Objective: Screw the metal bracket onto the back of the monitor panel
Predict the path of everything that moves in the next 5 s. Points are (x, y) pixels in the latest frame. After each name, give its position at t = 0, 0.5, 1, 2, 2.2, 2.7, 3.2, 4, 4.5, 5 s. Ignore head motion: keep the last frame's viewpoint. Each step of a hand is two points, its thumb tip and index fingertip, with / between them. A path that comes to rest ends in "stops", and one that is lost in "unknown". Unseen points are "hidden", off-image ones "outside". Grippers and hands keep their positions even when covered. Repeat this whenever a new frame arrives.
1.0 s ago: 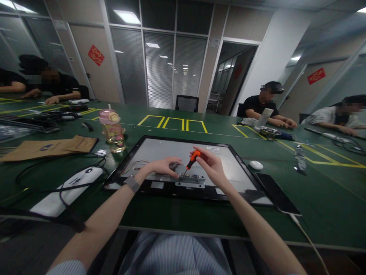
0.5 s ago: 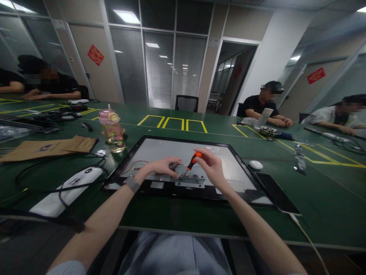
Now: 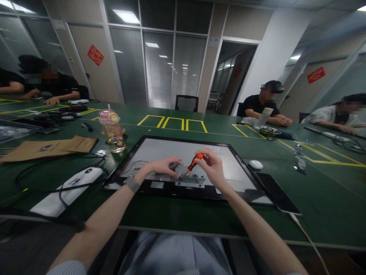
right hand: (195, 159)/(195, 155) (199, 156)/(194, 155) (197, 158)/(192, 155) (196, 159)/(192, 153) (199, 156)/(192, 148) (199, 157)/(193, 148) (198, 159)/(192, 150) (197, 158)/(193, 148) (195, 159)/(196, 159) (197, 159)/(196, 158)

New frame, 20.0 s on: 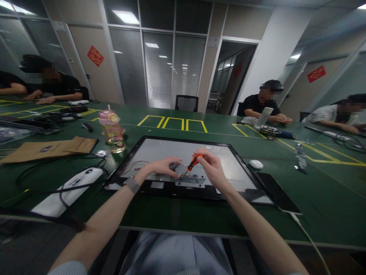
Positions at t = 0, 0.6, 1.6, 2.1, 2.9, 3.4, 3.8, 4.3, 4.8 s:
orange and black screwdriver: (192, 164) (191, 163) (191, 163) (201, 160) (206, 161) stops
right hand: (197, 157)/(194, 153) (199, 157)/(193, 148) (198, 159)/(193, 146) (203, 154)/(206, 145) (205, 152)/(206, 145) (208, 150)/(203, 149) (209, 147)/(203, 145) (208, 149)/(203, 146) (206, 150)/(203, 149)

